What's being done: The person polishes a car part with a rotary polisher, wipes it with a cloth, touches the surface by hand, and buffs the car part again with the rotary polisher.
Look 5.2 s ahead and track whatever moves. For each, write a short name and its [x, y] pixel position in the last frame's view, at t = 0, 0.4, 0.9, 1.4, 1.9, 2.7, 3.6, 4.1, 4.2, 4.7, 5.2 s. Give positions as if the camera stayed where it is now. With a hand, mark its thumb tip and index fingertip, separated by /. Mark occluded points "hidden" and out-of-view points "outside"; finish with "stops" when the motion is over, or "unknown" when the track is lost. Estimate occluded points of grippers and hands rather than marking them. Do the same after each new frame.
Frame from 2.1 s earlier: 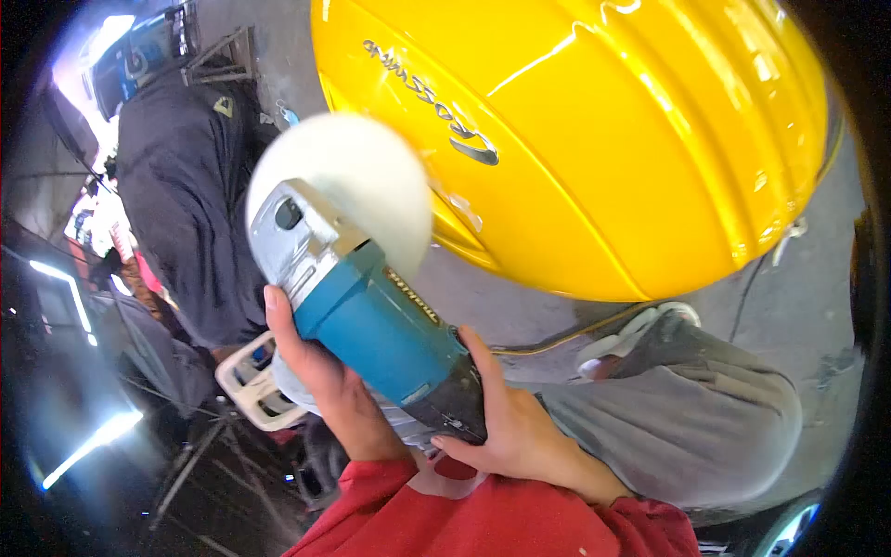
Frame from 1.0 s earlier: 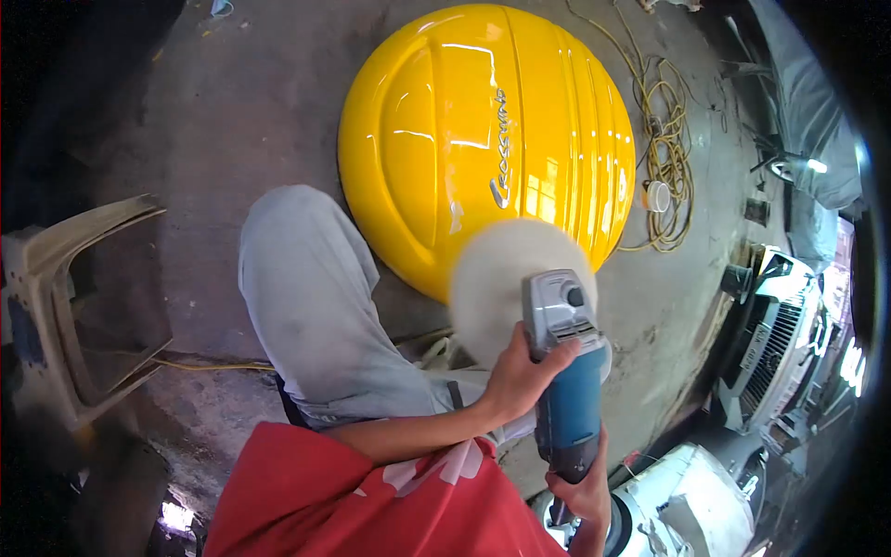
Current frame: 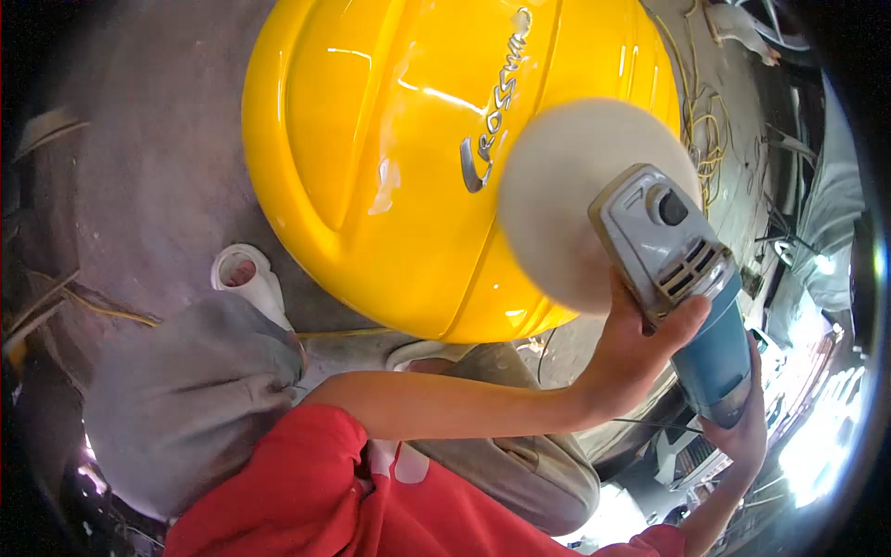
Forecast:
teal rotary polisher with white pad: [689, 278] [703, 247] [692, 253] [717, 190] [719, 279] [726, 293] [720, 178] [729, 136] [729, 137] [732, 139] [725, 95]
left hand: [700, 306]/[653, 247] [723, 264]/[673, 223] [711, 271]/[660, 231] [733, 181]/[688, 168] [733, 295]/[689, 255] [745, 323]/[704, 283] [733, 155]/[689, 156] [738, 103]/[701, 122] [744, 112]/[706, 133] [746, 116]/[704, 135] [735, 59]/[698, 88]

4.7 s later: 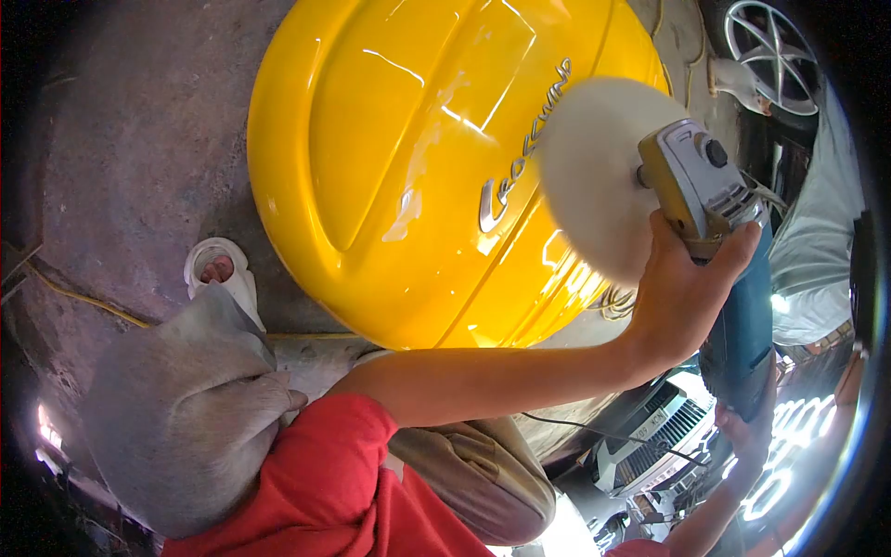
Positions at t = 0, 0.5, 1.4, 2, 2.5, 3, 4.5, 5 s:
teal rotary polisher with white pad: [720, 223] [724, 185] [725, 189] [724, 195] [730, 172] [720, 208] [723, 187] [729, 168]
left hand: [744, 230]/[699, 221] [751, 180]/[705, 179] [753, 185]/[704, 180] [751, 191]/[703, 189] [755, 163]/[708, 172] [745, 206]/[696, 205] [751, 183]/[704, 184] [755, 160]/[708, 164]
right hand: [719, 406]/[757, 340] [735, 384]/[770, 318] [745, 368]/[784, 305] [746, 370]/[783, 300] [749, 376]/[786, 306] [742, 396]/[784, 316] [760, 389]/[789, 313] [774, 380]/[805, 303]

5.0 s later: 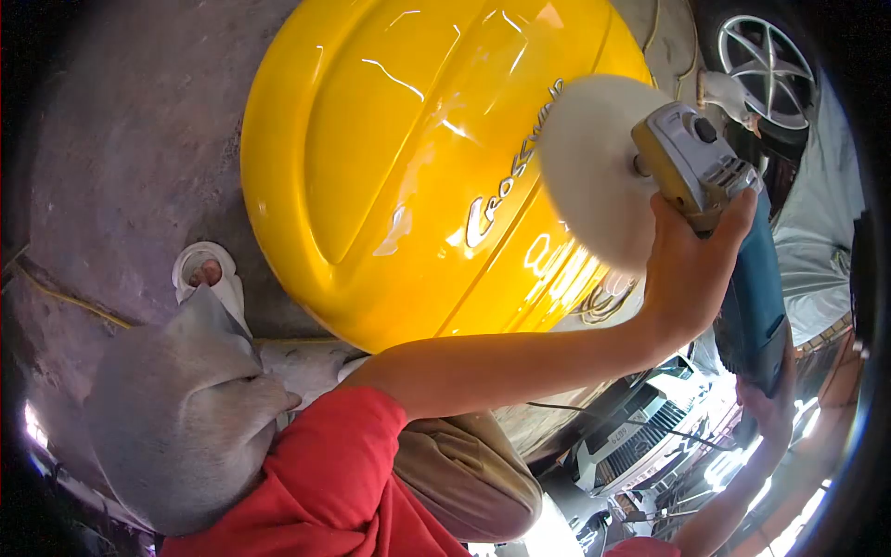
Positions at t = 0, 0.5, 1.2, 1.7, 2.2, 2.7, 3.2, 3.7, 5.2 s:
teal rotary polisher with white pad: [714, 192] [706, 215] [646, 326] [687, 253] [654, 321] [693, 248] [717, 182] [696, 278] [605, 311]
left hand: [741, 194]/[694, 189] [736, 221]/[690, 210] [663, 358]/[622, 312] [708, 282]/[667, 252] [668, 348]/[629, 309] [717, 267]/[674, 247] [741, 192]/[696, 182] [716, 298]/[671, 275] [612, 360]/[560, 296]
right hand: [750, 389]/[783, 317] [739, 401]/[776, 330] [673, 464]/[716, 375] [719, 423]/[761, 343] [676, 473]/[729, 375] [729, 414]/[768, 332] [763, 367]/[786, 290] [712, 451]/[759, 362] [660, 484]/[732, 382]

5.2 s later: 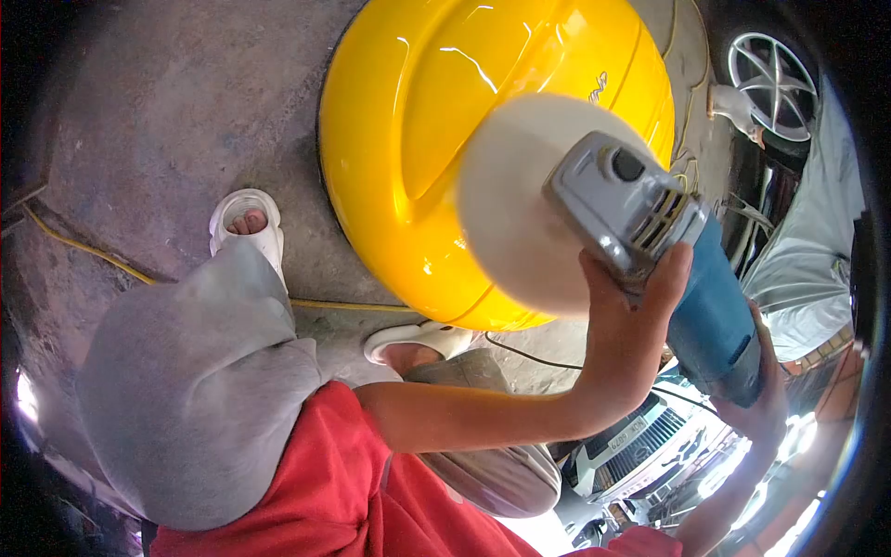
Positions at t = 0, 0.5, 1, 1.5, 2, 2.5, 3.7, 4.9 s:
teal rotary polisher with white pad: [656, 234] [649, 259] [692, 177] [674, 217] [709, 134] [702, 143] [703, 123] [691, 164]
left hand: [677, 243]/[618, 226] [664, 271]/[605, 239] [720, 182]/[664, 175] [700, 215]/[647, 202] [729, 115]/[676, 127] [733, 124]/[675, 131] [725, 103]/[674, 120] [718, 149]/[664, 160]
right hand: [706, 409]/[755, 297] [697, 415]/[736, 306] [745, 354]/[766, 290] [765, 372]/[753, 308] [808, 305]/[788, 264] [806, 306]/[788, 264] [804, 321]/[788, 253] [767, 349]/[786, 255]

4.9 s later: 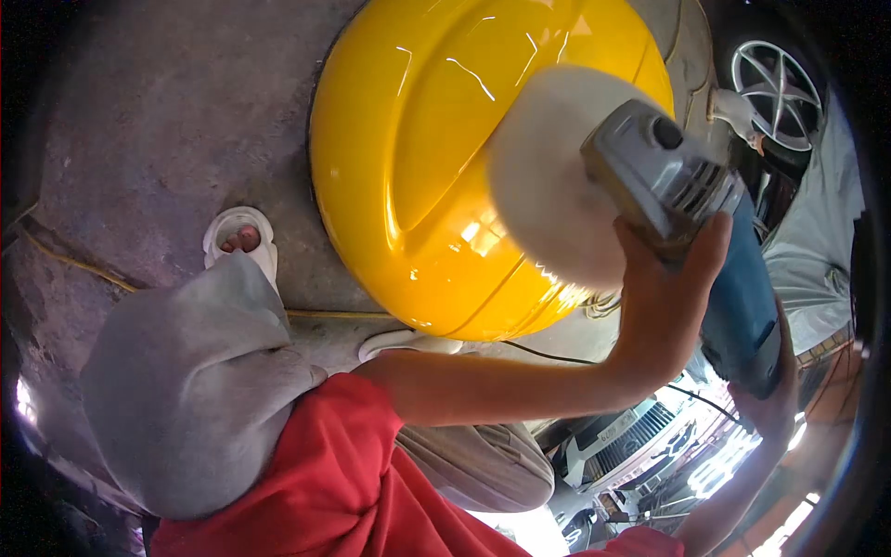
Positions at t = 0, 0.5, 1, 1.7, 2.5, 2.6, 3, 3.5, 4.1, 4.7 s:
teal rotary polisher with white pad: [688, 203] [677, 230] [705, 168] [703, 169] [638, 286] [670, 237] [640, 277] [682, 209] [629, 302] [670, 237]
left hand: [717, 215]/[661, 203] [702, 243]/[644, 216] [738, 174]/[674, 172] [731, 179]/[671, 166] [663, 306]/[594, 265] [691, 264]/[628, 232] [665, 306]/[604, 265] [710, 232]/[649, 203] [661, 326]/[591, 281] [699, 261]/[635, 226]
right hand: [745, 382]/[775, 293] [730, 399]/[767, 306] unknown

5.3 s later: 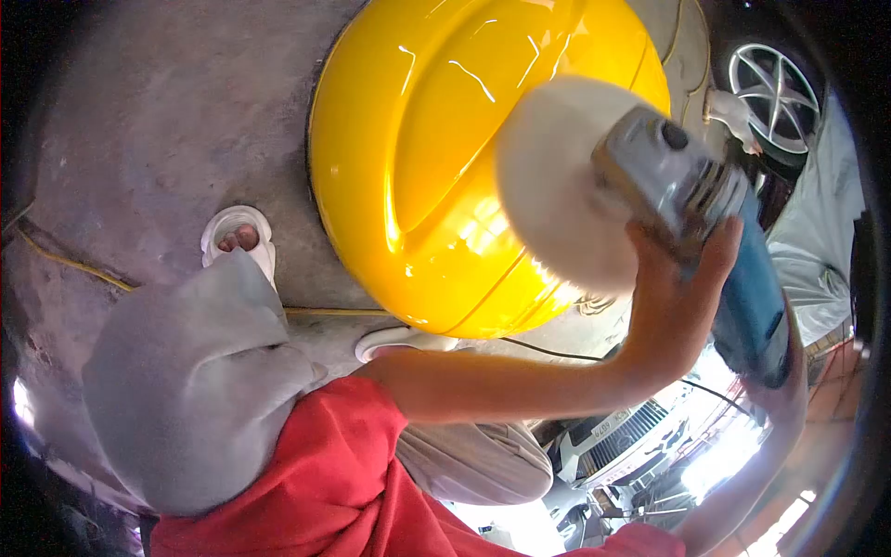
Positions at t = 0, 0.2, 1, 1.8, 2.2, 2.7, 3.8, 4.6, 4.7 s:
teal rotary polisher with white pad: [695, 202] [713, 140] [709, 160] [667, 275] [706, 388] [715, 389] [598, 257] [619, 243] [620, 243]
left hand: [729, 220]/[676, 198] [738, 147]/[682, 141] [743, 169]/[691, 152] [696, 322]/[653, 280] [751, 416]/[750, 337] [770, 384]/[761, 316] [663, 268]/[617, 226] [673, 248]/[630, 209] [679, 243]/[636, 202]
right hand: [747, 370]/[779, 289] [767, 337]/[787, 268] [759, 343]/[784, 269] [673, 424]/[718, 355] [609, 458]/[646, 413] [573, 541]/[607, 416] [455, 430]/[484, 323] [475, 410]/[506, 304] [480, 411]/[509, 306]

